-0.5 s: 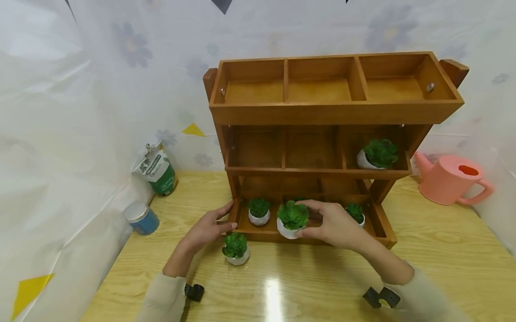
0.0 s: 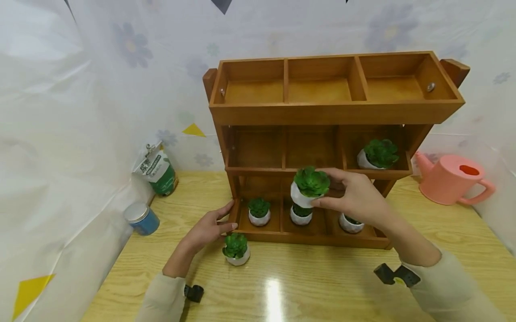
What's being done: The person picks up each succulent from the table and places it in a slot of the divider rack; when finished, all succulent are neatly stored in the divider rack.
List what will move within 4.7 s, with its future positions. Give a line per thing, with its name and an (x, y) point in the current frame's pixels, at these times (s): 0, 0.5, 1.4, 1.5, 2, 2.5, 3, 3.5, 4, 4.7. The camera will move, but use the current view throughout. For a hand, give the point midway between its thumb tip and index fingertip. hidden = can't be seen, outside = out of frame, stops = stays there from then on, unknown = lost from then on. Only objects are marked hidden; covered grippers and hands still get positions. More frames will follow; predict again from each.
green succulent in white pot: (309, 188) (314, 154) (309, 145) (308, 146) (312, 152) stops
right hand: (312, 188) (318, 156) (313, 146) (313, 147) (312, 141) (330, 149) (307, 197) (270, 235) (250, 248) (243, 248)

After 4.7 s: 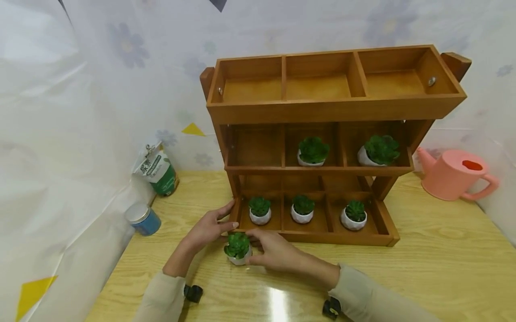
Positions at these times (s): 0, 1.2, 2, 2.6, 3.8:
green succulent in white pot: (239, 249) (242, 249) (256, 204) (256, 159) (251, 146)
right hand: (244, 247) (243, 247) (259, 204) (259, 162) (257, 145)

